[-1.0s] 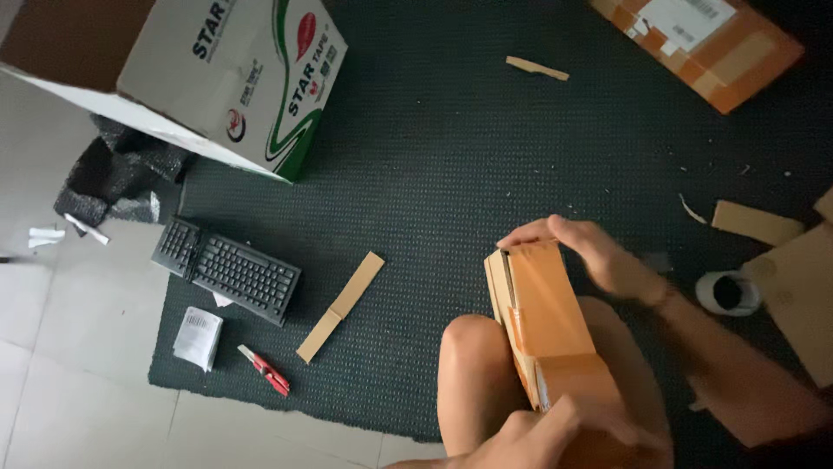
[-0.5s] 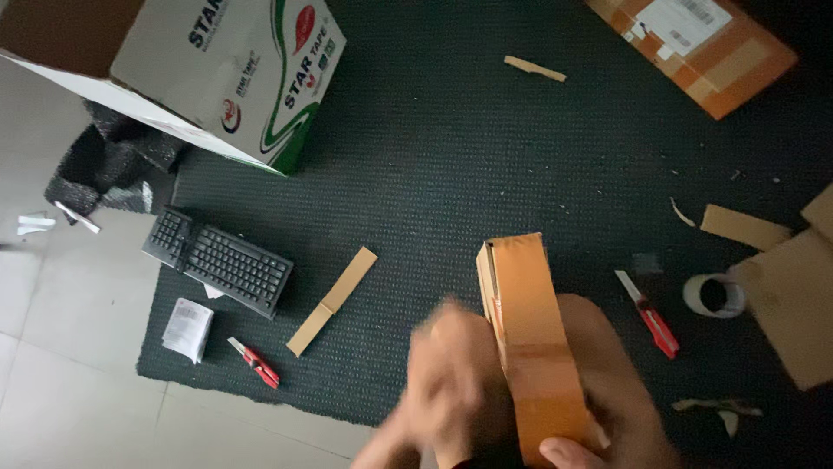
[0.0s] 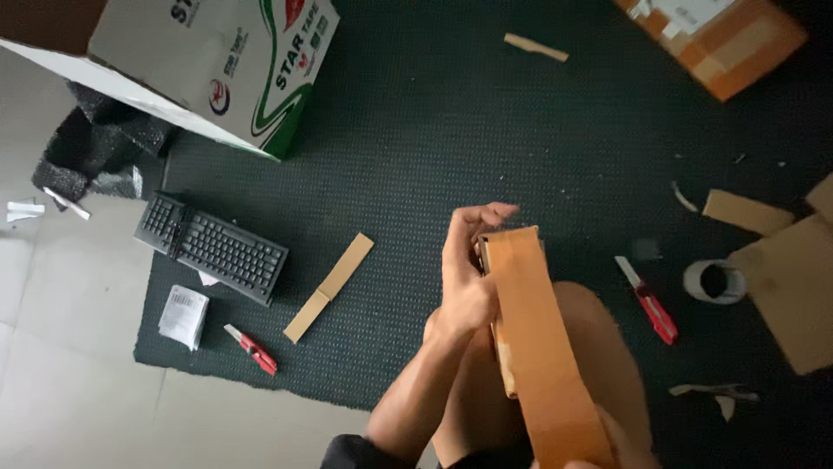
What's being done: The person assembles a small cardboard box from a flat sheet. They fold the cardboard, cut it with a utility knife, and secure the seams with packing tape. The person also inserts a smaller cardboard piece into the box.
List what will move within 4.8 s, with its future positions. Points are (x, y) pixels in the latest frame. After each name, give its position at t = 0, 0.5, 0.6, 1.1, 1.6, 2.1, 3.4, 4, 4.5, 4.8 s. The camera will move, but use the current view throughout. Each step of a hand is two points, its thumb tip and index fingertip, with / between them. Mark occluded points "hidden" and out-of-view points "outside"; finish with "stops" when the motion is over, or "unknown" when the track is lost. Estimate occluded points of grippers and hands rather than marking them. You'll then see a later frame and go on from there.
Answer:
long taped cardboard box: (521, 313) (528, 347) (532, 351) (529, 345) (532, 324) (487, 197) (499, 246) (506, 260) stops
roll of brown packing tape: (570, 439) outside outside outside outside (540, 391) (537, 384) (542, 407) (546, 415) (546, 417)
large red utility knife: (648, 302) (648, 302) (648, 302) (648, 302) (648, 302) (648, 302) hidden (639, 294) (708, 300) (641, 350)
left hand: (522, 260)/(498, 219) (532, 285)/(502, 251) (530, 293)/(511, 250) (503, 306)/(509, 248) (497, 299)/(493, 262) (603, 310)/(625, 224) (529, 343)/(538, 326) (516, 338)/(572, 359) (514, 355)/(532, 353) (514, 358)/(524, 358)
right hand: (555, 428)/(533, 388) outside/(540, 440) outside/(544, 440) outside/(556, 435) (555, 459)/(520, 446) (550, 360)/(523, 355) (507, 342)/(514, 303) (621, 309)/(645, 284) (719, 319)/(711, 302) (689, 399)/(644, 354)

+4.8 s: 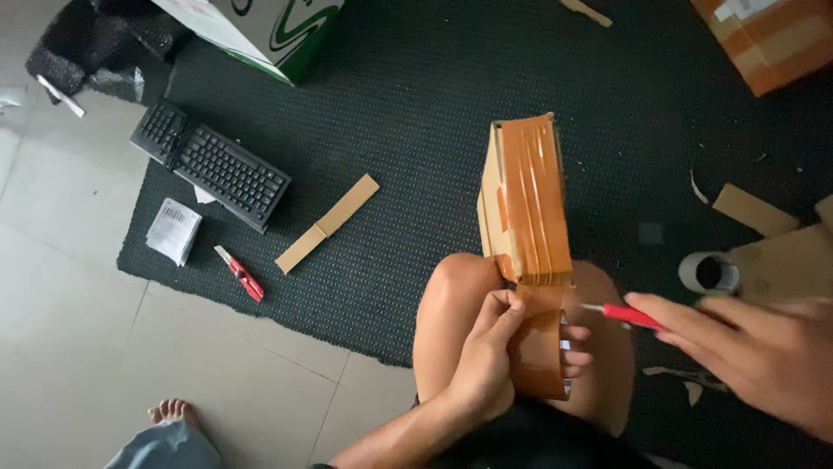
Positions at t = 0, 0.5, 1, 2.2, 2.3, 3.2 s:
roll of brown packing tape: (538, 358) (481, 347) (416, 169) (382, 219) (405, 226) (452, 246)
large red utility knife: (635, 317) (765, 307) (646, 281) stops
left hand: (515, 299)/(525, 302) (463, 316)/(469, 303) (551, 196)/(462, 132) (397, 218)/(382, 214) (422, 221)/(403, 219) (437, 234)/(436, 225)
right hand: (673, 366)/(638, 321) (688, 290)/(673, 275) (639, 234)/(660, 194) (606, 163)/(634, 158) (623, 162)/(656, 154) (441, 234)/(442, 227)

